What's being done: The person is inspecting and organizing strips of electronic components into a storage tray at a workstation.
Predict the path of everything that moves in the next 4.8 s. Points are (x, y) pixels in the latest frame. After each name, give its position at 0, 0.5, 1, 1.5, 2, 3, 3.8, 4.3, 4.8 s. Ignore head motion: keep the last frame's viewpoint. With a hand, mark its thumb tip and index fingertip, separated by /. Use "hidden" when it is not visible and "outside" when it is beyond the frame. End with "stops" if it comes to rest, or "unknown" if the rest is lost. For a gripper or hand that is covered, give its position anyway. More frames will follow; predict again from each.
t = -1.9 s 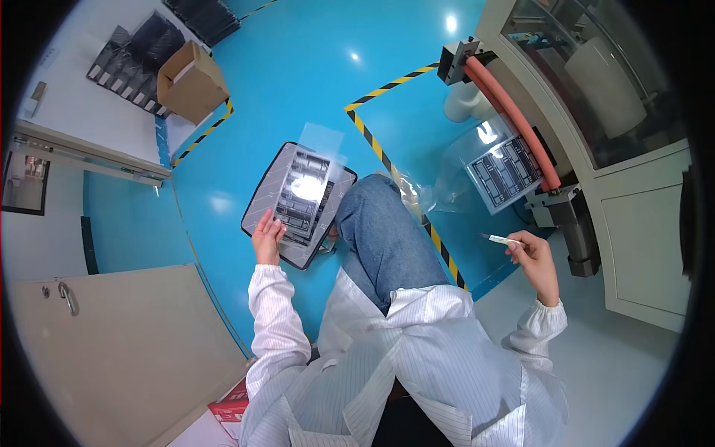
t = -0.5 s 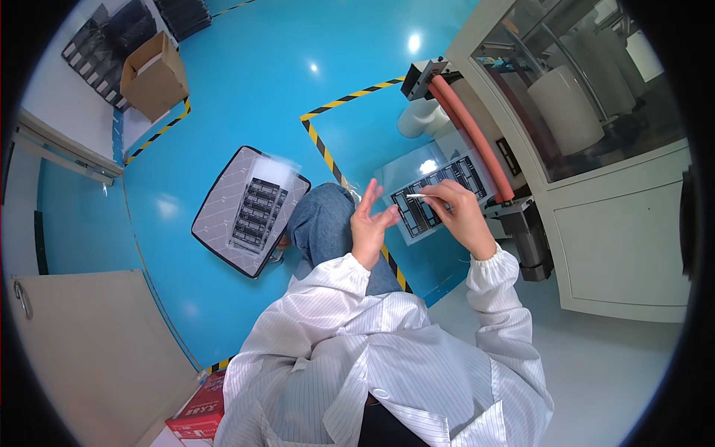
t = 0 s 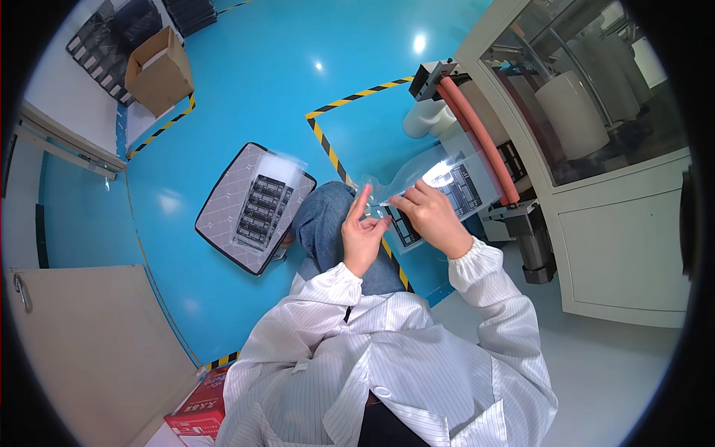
small white-handled craft knife: (388, 203) (425, 185) (481, 161) (464, 171) (482, 242) (479, 239) (430, 196) (398, 200) (429, 183)
clear film sheet with black components: (438, 201) (420, 211) (414, 218) (397, 224) (363, 223) (274, 195) (267, 203) stops
clear film sheet with black components: hidden hidden hidden (497, 174) (497, 174) (497, 174) (457, 194) (445, 200) (432, 206)
left hand: (388, 220)/(367, 185) (370, 228)/(348, 196) (354, 235)/(348, 214) (338, 241)/(326, 217) (300, 245)/(302, 233) (275, 207)/(264, 193) (409, 206)/(402, 176) (394, 213)/(389, 182) (380, 221)/(368, 187)
right hand: (408, 211)/(399, 199) (443, 194)/(432, 181) (495, 172)/(488, 160) (469, 178)/(470, 178) (487, 246)/(487, 244) (482, 241)/(478, 242) (444, 200)/(440, 192) (417, 205)/(408, 194) (446, 193)/(438, 180)

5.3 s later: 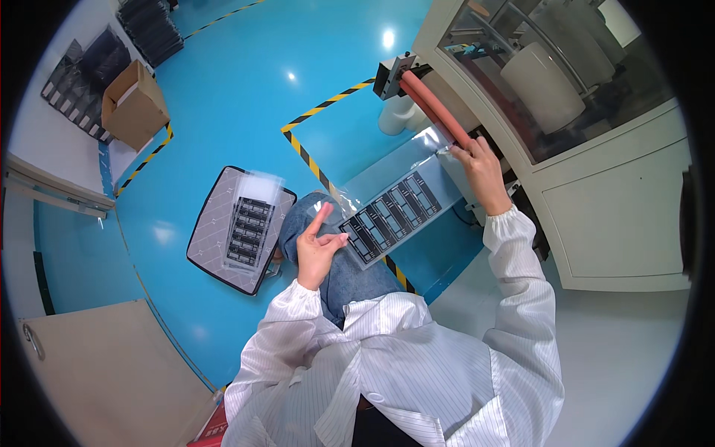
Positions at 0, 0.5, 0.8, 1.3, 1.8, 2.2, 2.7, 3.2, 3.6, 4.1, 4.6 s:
small white-handled craft knife: (449, 148) (452, 157) (442, 165) (435, 179) (437, 215) (442, 230) (435, 239) (429, 223) (426, 231) (364, 211) (363, 205)
clear film sheet with black components: (399, 212) (387, 222) (380, 229) (368, 238) (357, 248) (350, 253) (261, 230) (253, 222) stops
clear film sheet with black components: hidden hidden (463, 165) (463, 165) (463, 165) (463, 165) (463, 165) (463, 165) (463, 165) (397, 210) (395, 215)
left hand: (345, 238)/(326, 205) (329, 248)/(308, 213) (319, 254)/(303, 221) (301, 263)/(289, 234) (287, 273)/(277, 249) (278, 285)/(270, 262) (227, 272)/(215, 257) (243, 249)/(233, 241) (368, 212)/(358, 185) (360, 225)/(352, 195) (344, 235)/(334, 207)
right hand: (465, 160)/(455, 147) (460, 165)/(458, 157) (449, 171)/(451, 169) (442, 186)/(442, 185) (441, 218)/(442, 217) (451, 236)/(452, 234) (443, 241)/(442, 241) (436, 225)/(429, 224) (434, 232)/(427, 231) (385, 213)/(376, 203) (386, 212)/(373, 202)

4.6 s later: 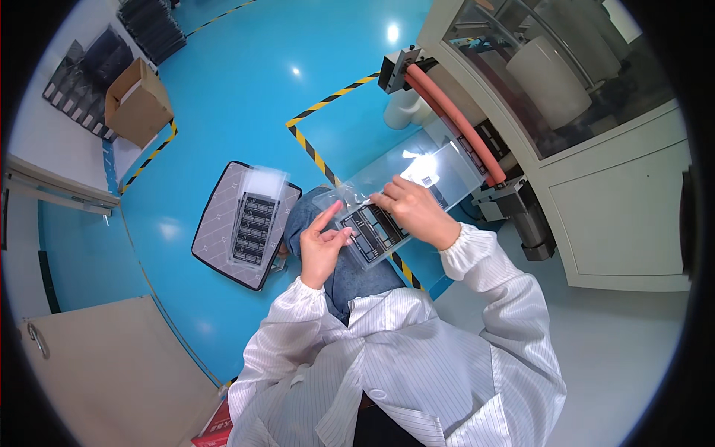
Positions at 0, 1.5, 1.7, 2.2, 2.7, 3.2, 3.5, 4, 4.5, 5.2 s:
small white-handled craft knife: (368, 201) (445, 204) (454, 237) (444, 224) (441, 219) (424, 202) (382, 195) (399, 182) (449, 146) (448, 159)
clear film sheet with black components: (399, 212) (364, 238) (301, 222) (255, 222) stops
clear film sheet with black components: hidden (452, 175) (452, 175) (452, 175) (452, 175) (425, 192) (417, 199) (404, 210) (403, 209) (387, 226)
left hand: (349, 231)/(338, 202) (301, 263)/(287, 235) (261, 258)/(249, 240) (237, 253)/(226, 250) (343, 198)/(340, 178) (388, 204)/(379, 174) (382, 212)/(374, 180) (367, 222)/(357, 190) (351, 232)/(339, 200) (328, 248)/(314, 209)
right hand: (391, 208)/(378, 198) (451, 208)/(452, 202) (463, 239)/(461, 238) (451, 222)/(445, 220) (448, 222)/(439, 219) (433, 208)/(428, 199) (403, 200)/(394, 190) (422, 188)/(408, 177) (467, 156)/(455, 145) (455, 168)/(456, 162)

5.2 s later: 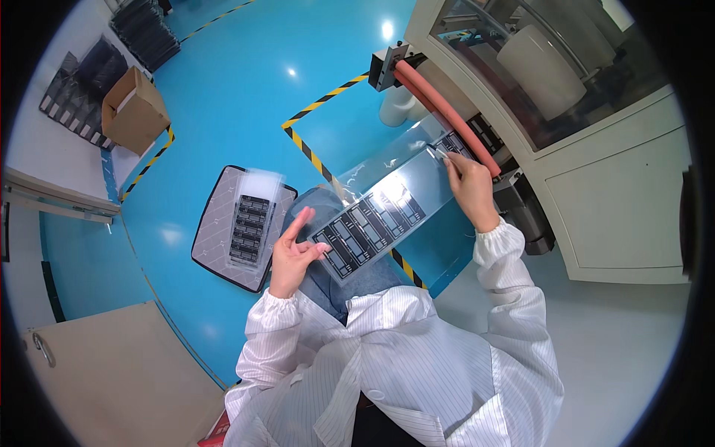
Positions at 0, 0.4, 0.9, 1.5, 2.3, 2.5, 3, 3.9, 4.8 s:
small white-handled craft knife: (440, 154) (428, 159) (417, 172) (429, 237) (432, 226) (430, 228) (391, 199) (357, 201) (445, 157)
clear film sheet with black components: (378, 225) (366, 231) (352, 238) (327, 249) (252, 222) stops
clear film sheet with black components: (454, 146) (454, 146) (454, 146) (454, 146) (454, 146) (454, 146) (396, 202) (380, 217) (365, 227)
left hand: (322, 248)/(308, 210) (310, 257)/(291, 220) (293, 266)/(276, 232) (267, 274)/(253, 246) (259, 230)/(247, 221) (329, 205)/(329, 187) (365, 211)/(357, 182) (338, 233)/(328, 202) (310, 250)/(301, 222)
right hand: (449, 163)/(449, 157) (435, 166)/(436, 160) (427, 180)/(428, 174) (438, 236)/(437, 233) (434, 224)/(426, 224) (437, 229)/(429, 227) (407, 205)/(401, 196) (381, 204)/(367, 195) (452, 163)/(452, 156)

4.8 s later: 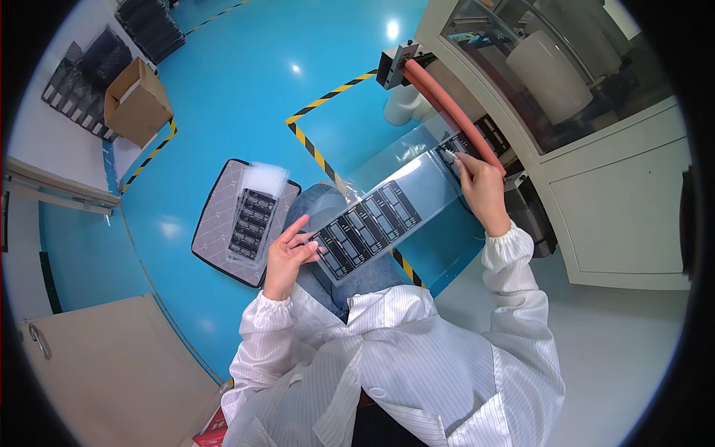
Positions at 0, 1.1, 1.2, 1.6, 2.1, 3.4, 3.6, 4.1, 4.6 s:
small white-handled craft knife: (452, 156) (455, 242) (453, 238) (456, 214) (443, 216) (366, 201) (394, 179) (452, 145) (440, 161)
clear film sheet with black components: (373, 223) (336, 298) (315, 308) (251, 216) (257, 219) stops
clear film sheet with black components: (458, 153) (458, 153) (458, 153) (458, 153) (458, 153) (400, 207) (390, 216) (385, 217) (374, 227)
left hand: (315, 246)/(305, 218) (278, 281)/(269, 259) (257, 287)/(250, 265) (212, 243)/(206, 240) (360, 219)/(372, 216) (353, 229)/(347, 197) (346, 233)/(337, 199) (329, 242)/(315, 206) (312, 253)/(307, 224)
right hand: (460, 163)/(459, 156) (465, 243)/(462, 243) (463, 237)/(458, 238) (459, 215)/(449, 215) (452, 216)/(440, 215) (394, 203)/(379, 194) (420, 186)/(405, 175) (464, 156)/(460, 145) (447, 168)/(448, 164)

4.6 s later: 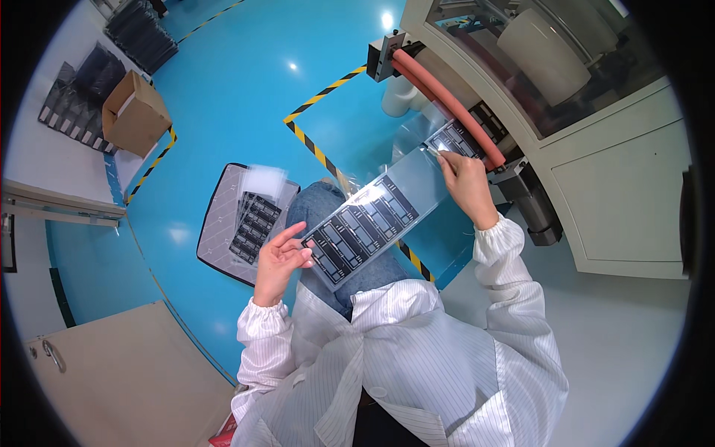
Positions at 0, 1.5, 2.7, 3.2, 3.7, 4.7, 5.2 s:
small white-handled craft knife: (435, 152) (434, 208) (367, 192) (345, 205) (395, 169) (431, 154) (449, 223)
clear film sheet with black components: (369, 225) (258, 203) (259, 209) stops
clear film sheet with black components: (455, 143) (455, 143) (414, 189) (402, 195) (393, 210) (366, 226) (328, 226)
left hand: (309, 254)/(303, 224) (282, 213)/(246, 187) (372, 211)/(357, 178) (357, 223)/(343, 191) (342, 234)/(325, 202) (307, 256)/(310, 251) (276, 262)/(277, 259)
right hand: (442, 159)/(443, 154) (441, 207)/(438, 211) (388, 192)/(377, 184) (367, 208)/(353, 200) (420, 173)/(405, 163) (441, 163)/(440, 153) (463, 224)/(462, 221)

